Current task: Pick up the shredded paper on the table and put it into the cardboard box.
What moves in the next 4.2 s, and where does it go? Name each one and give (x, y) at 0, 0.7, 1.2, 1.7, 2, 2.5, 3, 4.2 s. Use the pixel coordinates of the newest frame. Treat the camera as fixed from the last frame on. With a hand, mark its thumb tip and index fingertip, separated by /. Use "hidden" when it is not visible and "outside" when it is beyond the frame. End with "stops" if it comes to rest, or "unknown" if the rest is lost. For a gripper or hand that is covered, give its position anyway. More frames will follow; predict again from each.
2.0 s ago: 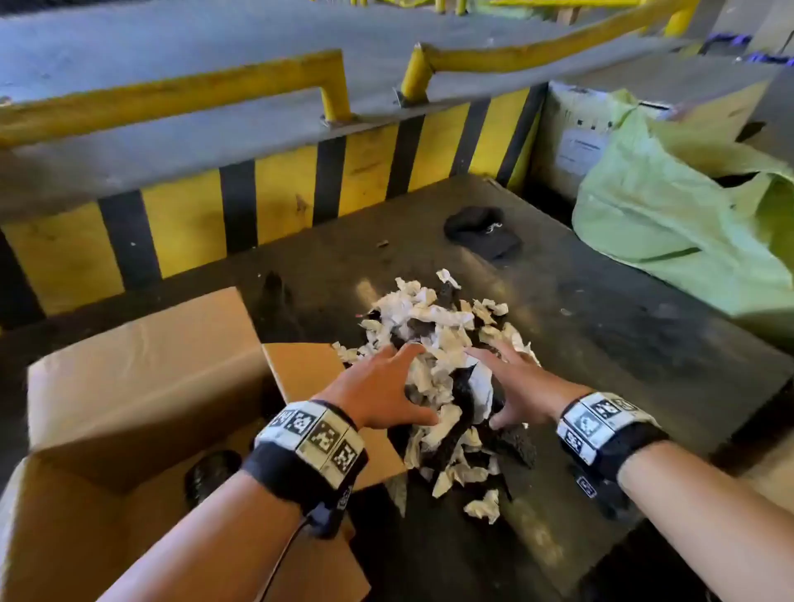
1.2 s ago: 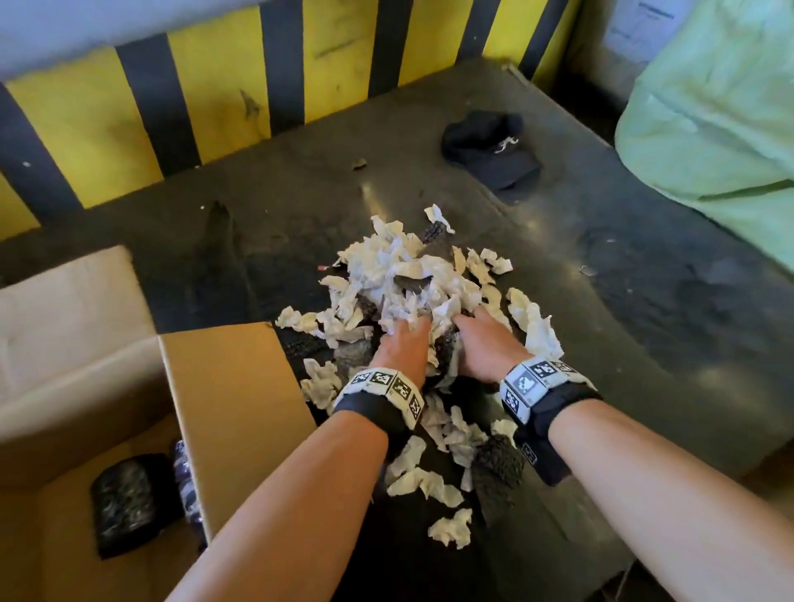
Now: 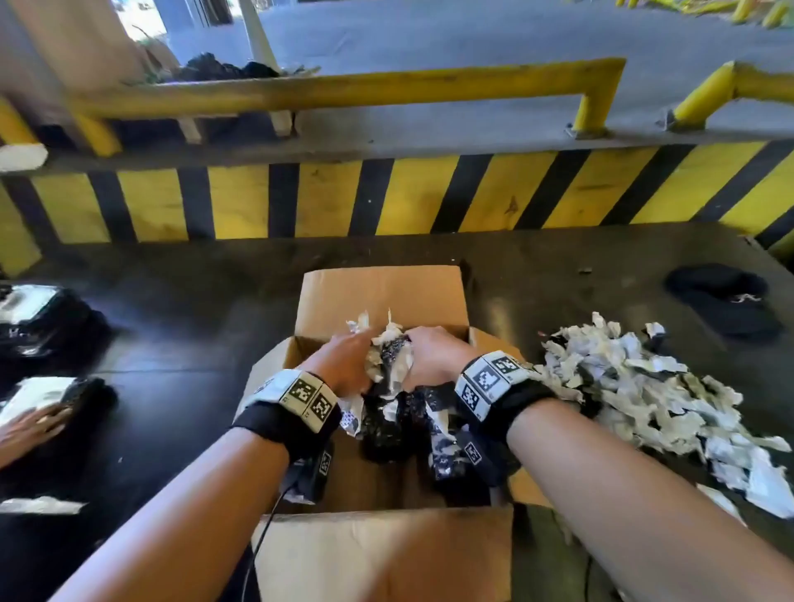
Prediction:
bunch of shredded paper: (387, 360) (383, 435) (389, 438) (389, 448) (381, 467) stops
bunch of shredded paper: (610, 360) (610, 360) (610, 360) (610, 360) (610, 360) (610, 360) (624, 385) (523, 290)
left hand: (358, 373)/(370, 333) (362, 427)/(359, 405) (351, 428)/(347, 407) (350, 431)/(347, 405) (344, 410)/(335, 402) (588, 325)/(572, 292) (625, 416)/(616, 350) (516, 310)/(517, 282)
right hand: (398, 391)/(407, 355) (410, 423)/(419, 409) (404, 412)/(415, 394) (405, 401)/(407, 391) (400, 390)/(396, 371) (651, 373)/(649, 332) (644, 435)/(641, 367) (552, 308)/(555, 301)

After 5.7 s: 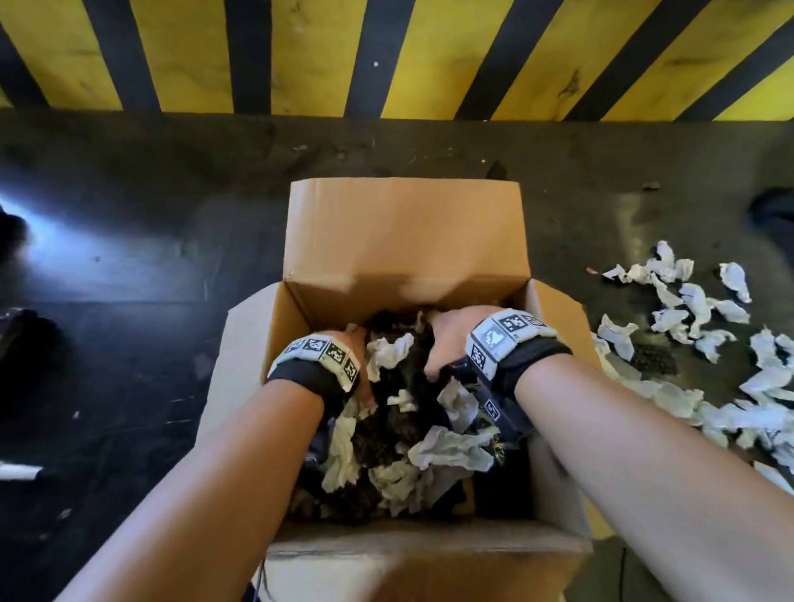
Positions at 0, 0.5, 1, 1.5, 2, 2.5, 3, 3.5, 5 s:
bunch of shredded paper: (403, 391) (394, 395) (391, 398) (396, 405) (374, 379) stops
bunch of shredded paper: (732, 416) (732, 416) (732, 416) (732, 416) (732, 416) (694, 427) (726, 452) (722, 449) outside
left hand: (374, 398)/(361, 348) (360, 376)/(358, 350) (354, 399)/(354, 363) (383, 385)/(360, 370) (716, 389)/(678, 329) (660, 450)/(647, 366) (687, 484)/(654, 379) (707, 502)/(682, 384) outside
right hand: (427, 380)/(438, 345) (431, 387)/(442, 366) (432, 358)/(443, 357) (409, 356)/(413, 349) (775, 392)/(773, 347) (770, 450)/outside (788, 573)/(762, 438) (755, 531)/(764, 418) outside

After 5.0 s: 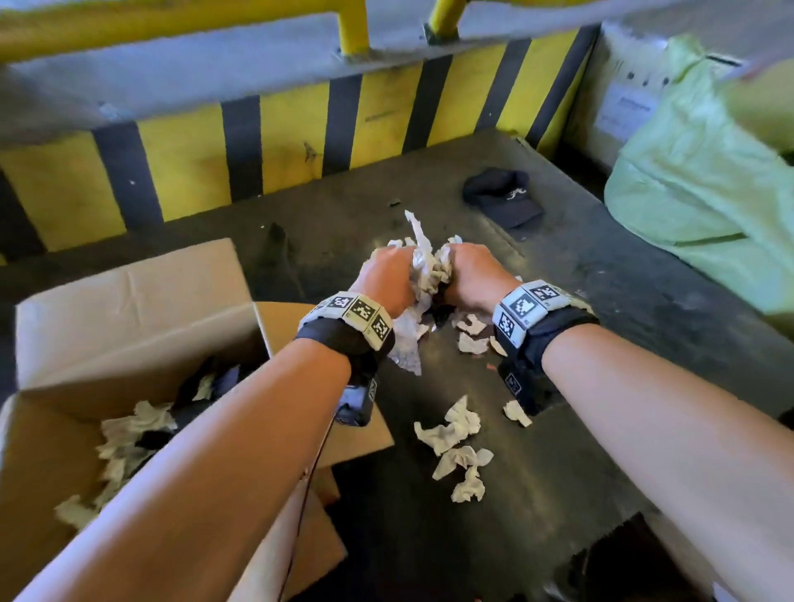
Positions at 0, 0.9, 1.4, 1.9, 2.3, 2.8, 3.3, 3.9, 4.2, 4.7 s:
bunch of shredded paper: (426, 273) (159, 403) (182, 405) (204, 421) (188, 427) (186, 428) hidden hidden hidden hidden
bunch of shredded paper: (426, 275) (426, 275) (426, 275) (426, 275) (426, 275) (426, 275) (426, 275) (437, 285) stops
left hand: (406, 282)/(410, 267) (133, 431)/(121, 394) (157, 449)/(155, 440) (180, 452)/(191, 429) (164, 465)/(158, 455) (156, 449)/(145, 447) (376, 290)/(353, 228) (422, 336)/(433, 277) (433, 292)/(421, 275) (422, 276)/(420, 256)
right hand: (441, 291)/(443, 285) (187, 424)/(191, 376) (205, 428)/(230, 403) (208, 412)/(229, 401) (225, 408)/(241, 401) (193, 393)/(188, 358) (449, 313)/(439, 251) (470, 338)/(466, 278) (452, 291)/(448, 275) (448, 267)/(453, 259)

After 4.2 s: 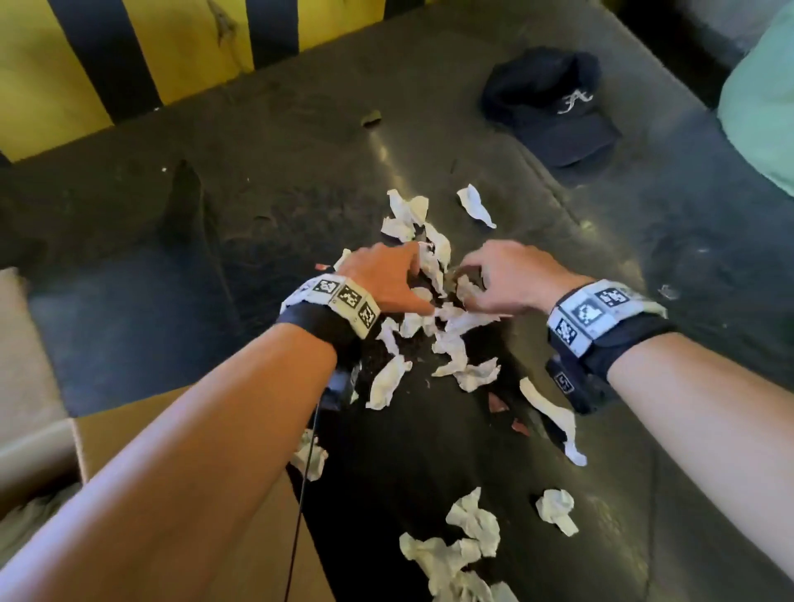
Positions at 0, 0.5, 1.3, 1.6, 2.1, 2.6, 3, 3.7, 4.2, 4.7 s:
bunch of shredded paper: (434, 292) (437, 283) (436, 327) (431, 340) (421, 308) outside outside outside outside outside
small clump of paper scraps: (457, 556) (457, 556) (457, 556) (457, 556) (457, 556) (457, 556) (457, 556) (457, 556) (457, 556) (472, 563)
left hand: (432, 311)/(414, 274) (417, 265)/(414, 227) (401, 399)/(424, 286) (403, 339)/(412, 307) (387, 319)/(377, 332) outside outside outside (185, 556)/(161, 462) outside/(513, 522)
right hand: (465, 307)/(458, 271) (458, 250)/(465, 228) (466, 396)/(446, 277) (459, 341)/(447, 316) (460, 322)/(450, 328) outside outside outside/(103, 591) (339, 545)/(311, 447) (583, 559)/(538, 424)

